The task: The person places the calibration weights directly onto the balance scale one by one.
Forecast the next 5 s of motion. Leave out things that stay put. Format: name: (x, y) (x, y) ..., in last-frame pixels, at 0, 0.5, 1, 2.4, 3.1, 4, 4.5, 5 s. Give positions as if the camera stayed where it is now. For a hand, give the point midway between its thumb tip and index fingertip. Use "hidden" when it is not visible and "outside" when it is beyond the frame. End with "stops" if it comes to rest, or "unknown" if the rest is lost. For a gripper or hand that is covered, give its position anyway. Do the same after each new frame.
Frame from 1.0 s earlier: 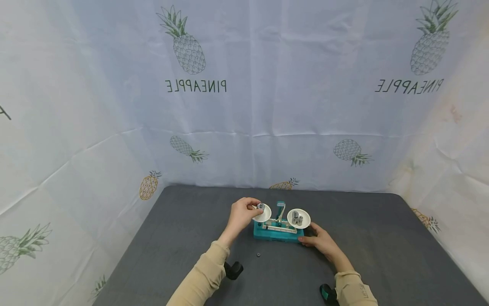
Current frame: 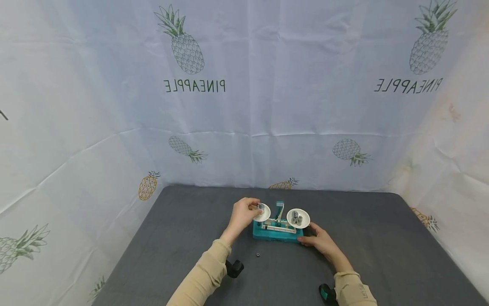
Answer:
tiny metal calibration weight: (258, 255) (258, 255) (258, 255) hidden hidden (250, 214) (256, 212) (259, 212)
left hand: (261, 208) (259, 211) (260, 230) (259, 260) (258, 255) (251, 218) (257, 214) (258, 215)

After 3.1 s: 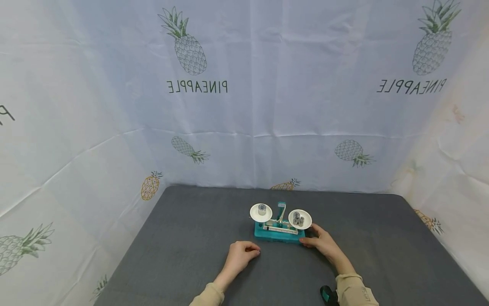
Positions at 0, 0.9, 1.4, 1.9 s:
left hand: (260, 255) (253, 219) (259, 215) (260, 216)

